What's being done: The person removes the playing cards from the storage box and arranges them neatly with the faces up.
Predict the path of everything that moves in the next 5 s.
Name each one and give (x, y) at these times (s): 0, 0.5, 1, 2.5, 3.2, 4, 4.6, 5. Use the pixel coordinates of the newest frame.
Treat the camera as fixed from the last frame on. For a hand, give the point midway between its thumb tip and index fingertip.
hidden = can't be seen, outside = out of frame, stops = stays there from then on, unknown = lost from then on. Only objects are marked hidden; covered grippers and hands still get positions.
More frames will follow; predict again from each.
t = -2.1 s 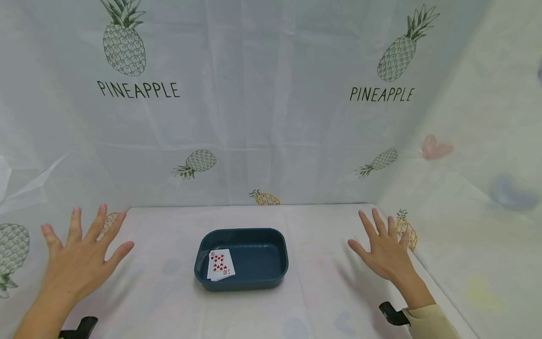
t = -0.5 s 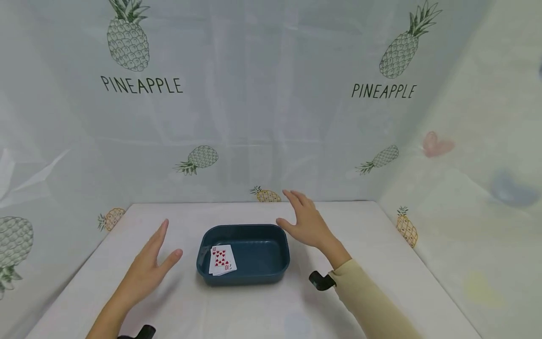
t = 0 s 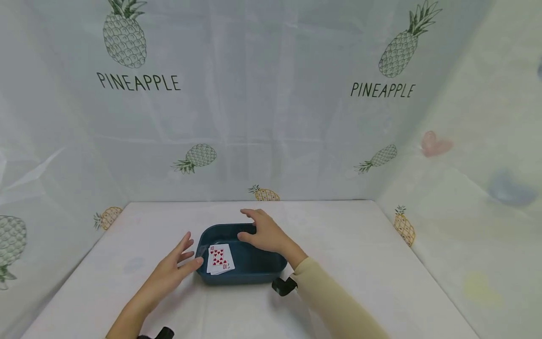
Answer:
ten of hearts playing card: (220, 258) (220, 258) (220, 258) (221, 254) (221, 254) (221, 254) (227, 247) (259, 230)
left hand: (195, 247) (201, 260) stops
right hand: (239, 225) (222, 244) (216, 253) (217, 258) (218, 260) (218, 259) (225, 250) (258, 233)

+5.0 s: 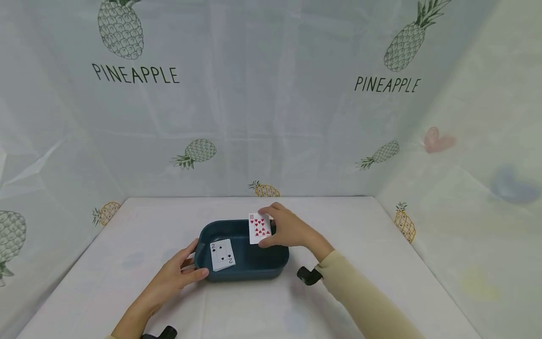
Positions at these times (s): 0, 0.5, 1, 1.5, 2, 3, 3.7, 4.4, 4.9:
ten of hearts playing card: (260, 228) (303, 227) (306, 239) stops
right hand: (259, 231) (304, 231) (306, 242) (305, 243) (304, 243) (237, 229) (219, 252) stops

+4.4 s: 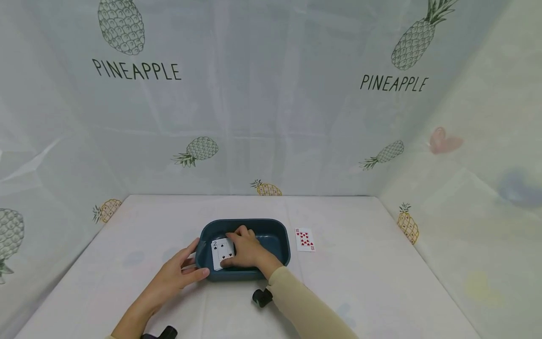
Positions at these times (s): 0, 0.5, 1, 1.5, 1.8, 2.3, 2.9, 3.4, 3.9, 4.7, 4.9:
two of spades playing card: (223, 251) (224, 251) (225, 252) (225, 250) (228, 249) (227, 251) (232, 251) (233, 245) (294, 222) (322, 240) (322, 240)
right hand: (222, 252) (222, 254) (223, 253) (222, 254) (223, 249) (225, 255) (230, 254) (232, 249) (294, 226) (326, 246) (325, 246)

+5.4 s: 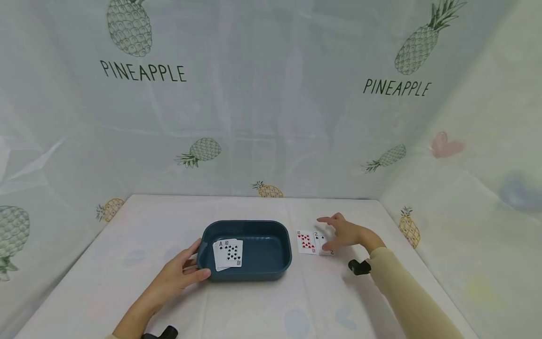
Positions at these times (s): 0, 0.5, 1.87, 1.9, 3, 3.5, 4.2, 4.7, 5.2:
ten of spades playing card: (233, 253) (233, 253) (233, 252) (233, 252) (274, 230) (331, 230) (342, 243) stops
right hand: (321, 237) (263, 230) (233, 257) (233, 257) (275, 234) (334, 234) (347, 249) (345, 249) (343, 243)

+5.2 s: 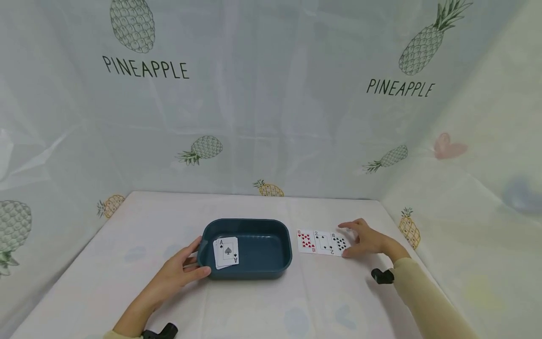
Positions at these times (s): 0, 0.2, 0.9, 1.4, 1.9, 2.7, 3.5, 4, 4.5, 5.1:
ace of spades playing card: (228, 251) (228, 251) (228, 251) (228, 251) (229, 249) (232, 249) (239, 246) (288, 226) (347, 235) (359, 245)
right hand: (344, 243) (330, 229) (237, 236) (226, 249) (227, 254) (227, 253) (236, 250) (287, 230) (348, 239) (363, 251)

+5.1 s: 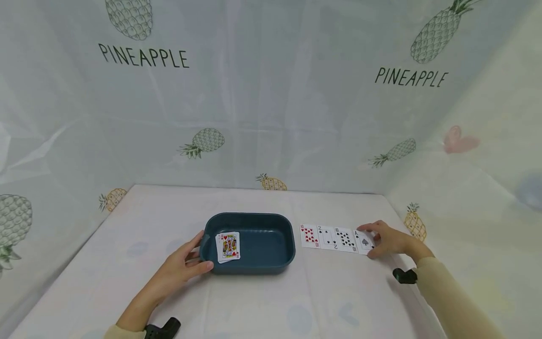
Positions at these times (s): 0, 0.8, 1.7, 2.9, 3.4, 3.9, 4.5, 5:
jack of hearts playing card: (229, 246) (229, 246) (229, 246) (237, 246) (237, 246) (240, 245) (284, 221) (363, 221)
right hand: (368, 248) (368, 247) (291, 215) (235, 249) (236, 252) (239, 249) (285, 225) (366, 226)

